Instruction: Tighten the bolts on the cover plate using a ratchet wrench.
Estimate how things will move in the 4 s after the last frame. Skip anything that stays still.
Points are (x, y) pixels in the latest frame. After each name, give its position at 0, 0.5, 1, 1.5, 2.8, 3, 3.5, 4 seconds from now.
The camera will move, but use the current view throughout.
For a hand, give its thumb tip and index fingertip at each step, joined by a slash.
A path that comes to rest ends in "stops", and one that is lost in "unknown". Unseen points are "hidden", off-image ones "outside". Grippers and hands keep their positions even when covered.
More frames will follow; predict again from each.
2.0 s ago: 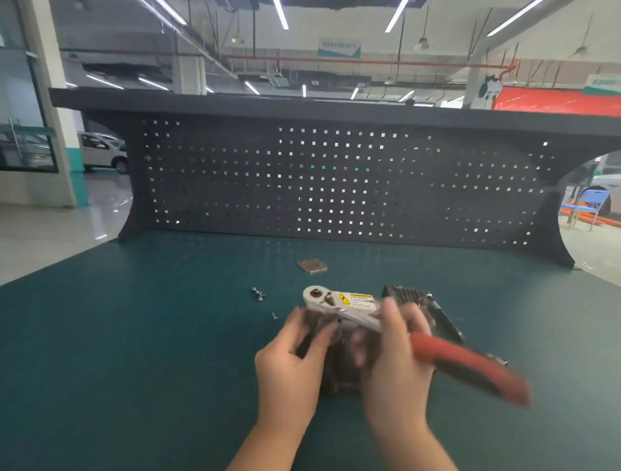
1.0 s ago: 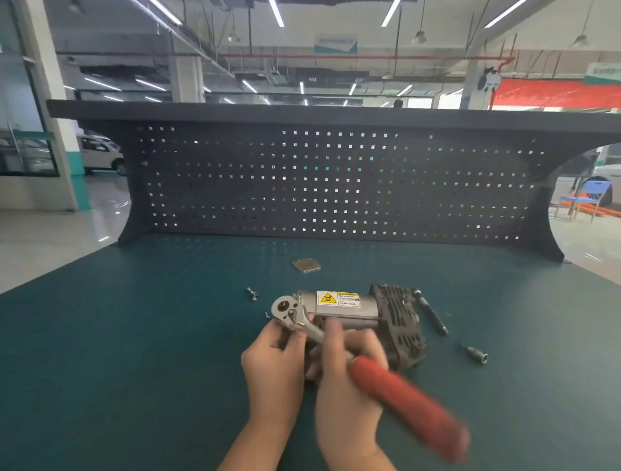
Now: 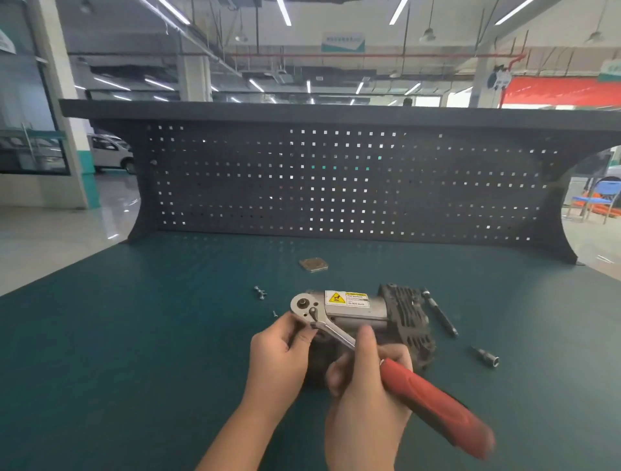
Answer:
red-handled ratchet wrench: (383, 369) (376, 285) (388, 319) (352, 400) (374, 366) (385, 311) (381, 307) (342, 383)
air compressor with yellow warning label: (361, 330) (352, 334) (354, 333) (360, 336) (360, 339) (357, 344) (354, 346) (359, 337)
left hand: (311, 323)/(325, 312) (314, 321)/(319, 313) (318, 323)/(324, 321) (308, 332)/(321, 319) (317, 319)/(326, 316) (324, 322)/(334, 313) (316, 319)/(329, 308) (313, 320)/(328, 327)
right hand: (364, 325)/(369, 355) (359, 274)/(382, 289) (383, 308)/(389, 318) (334, 408)/(339, 376) (344, 338)/(355, 353) (379, 297)/(386, 305) (372, 299)/(383, 309) (300, 337)/(314, 362)

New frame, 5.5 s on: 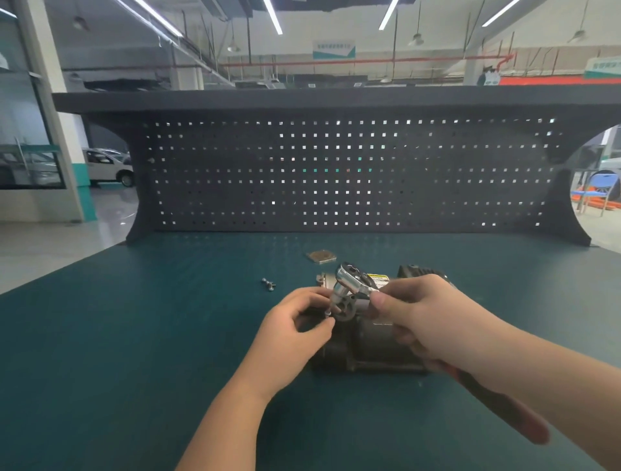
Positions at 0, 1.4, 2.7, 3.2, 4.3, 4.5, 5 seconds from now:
red-handled ratchet wrench: (437, 350) (425, 369) (424, 365) (409, 289) (436, 339) (433, 342) (429, 339)
air compressor with yellow warning label: (378, 325) (363, 337) (365, 327) (380, 321) (373, 322) stops
left hand: (329, 320)/(339, 312) (343, 298)/(349, 296) (345, 306)/(340, 276) (347, 292)/(347, 280) (345, 317)/(338, 311) stops
right hand: (365, 290)/(364, 316) (336, 303)/(367, 320) (355, 303)/(383, 331) (355, 288)/(365, 296) (351, 271)/(345, 270) (353, 274)/(346, 270) (338, 278)/(339, 272)

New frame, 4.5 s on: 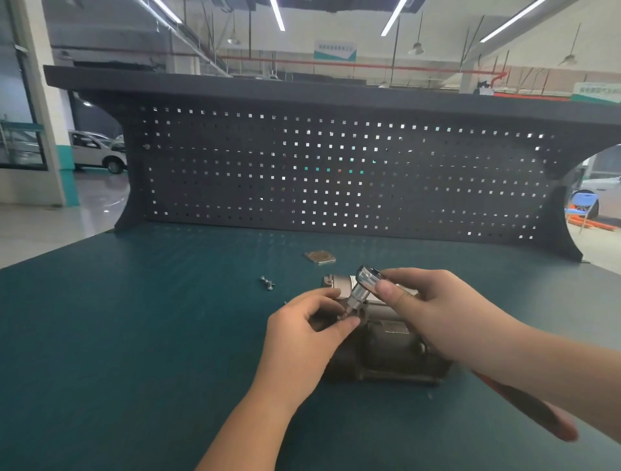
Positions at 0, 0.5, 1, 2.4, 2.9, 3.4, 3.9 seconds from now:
red-handled ratchet wrench: (456, 354) (458, 353) (433, 384) (388, 263) (396, 280) (409, 369) (419, 410)
air compressor with yellow warning label: (388, 332) (387, 334) (393, 321) (400, 328) (401, 329) (403, 311) (422, 314)
left hand: (356, 318)/(351, 308) (357, 319)/(350, 312) (349, 297)/(360, 301) (350, 288)/(357, 292) (340, 288)/(353, 298) (345, 293)/(360, 284) (378, 318)/(393, 325)
right hand: (372, 278)/(361, 274) (358, 282)/(361, 275) (338, 297)/(340, 309) (352, 280)/(369, 274) (330, 288)/(367, 298) (324, 291)/(356, 325) (346, 314)/(363, 361)

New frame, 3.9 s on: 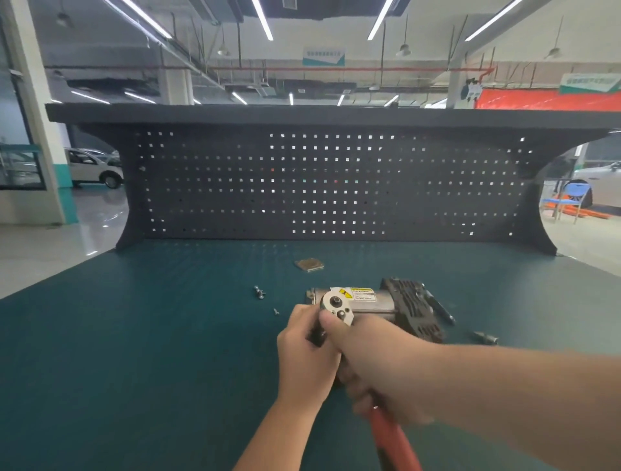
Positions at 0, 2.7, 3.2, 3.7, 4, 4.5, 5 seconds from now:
red-handled ratchet wrench: (371, 393) (419, 326) (337, 460) (490, 394) (490, 405) (496, 415) (493, 411)
air compressor with yellow warning label: (374, 316) (379, 337) (401, 354) (392, 368) (386, 365) stops
left hand: (339, 321)/(350, 326) (326, 312)/(332, 302) (344, 321)/(368, 329) (373, 359)/(384, 331) (359, 371)/(365, 326) (362, 365)/(366, 329) (364, 364)/(368, 332)
right hand: (313, 319)/(327, 357) (392, 297)/(400, 291) (328, 406)/outside (414, 339)/(436, 371) (422, 345)/(438, 371) (428, 355)/(442, 380) (430, 351)/(446, 375)

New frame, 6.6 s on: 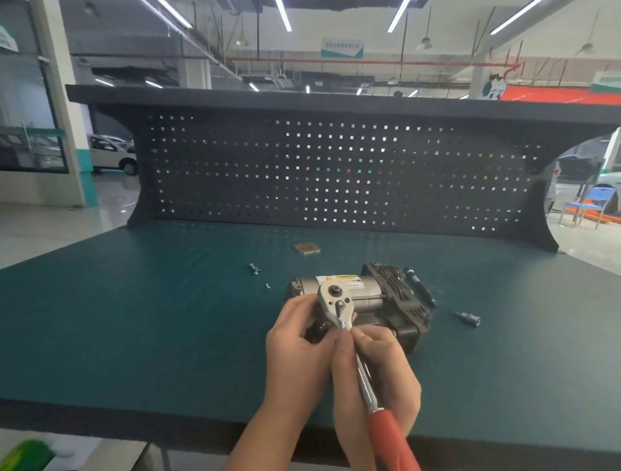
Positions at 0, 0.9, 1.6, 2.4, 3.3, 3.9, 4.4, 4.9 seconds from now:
red-handled ratchet wrench: hidden (393, 385) (370, 391) (420, 358) (381, 379) (377, 388) (424, 342) (450, 325)
left hand: (347, 322)/(346, 298) (337, 313)/(337, 294) (332, 311)/(340, 322) (336, 304)/(350, 299) (329, 308)/(340, 297) (327, 313)/(337, 293) (331, 310)/(341, 296) (331, 309)/(321, 278)

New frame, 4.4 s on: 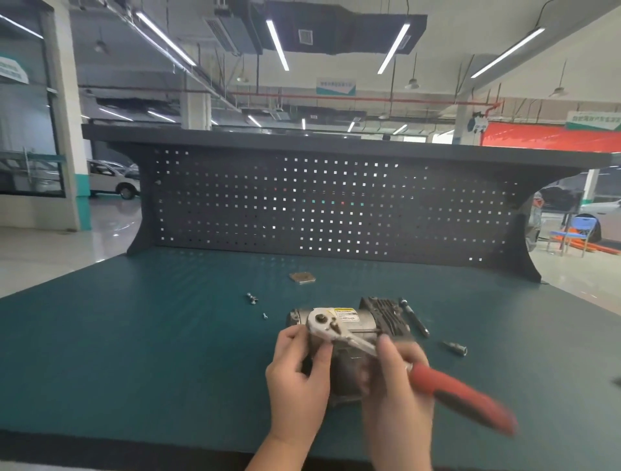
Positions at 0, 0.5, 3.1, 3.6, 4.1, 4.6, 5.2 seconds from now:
red-handled ratchet wrench: (409, 371) (434, 355) hidden hidden (403, 402) (367, 421) (400, 372)
left hand: (326, 341)/(336, 327) (327, 340)/(318, 311) (336, 354)/(325, 332) (328, 346)/(324, 326) (325, 347)/(324, 330) (324, 348)/(325, 325) (321, 332)/(325, 326)
right hand: (361, 347)/(371, 373) (403, 332)/(415, 352) unknown

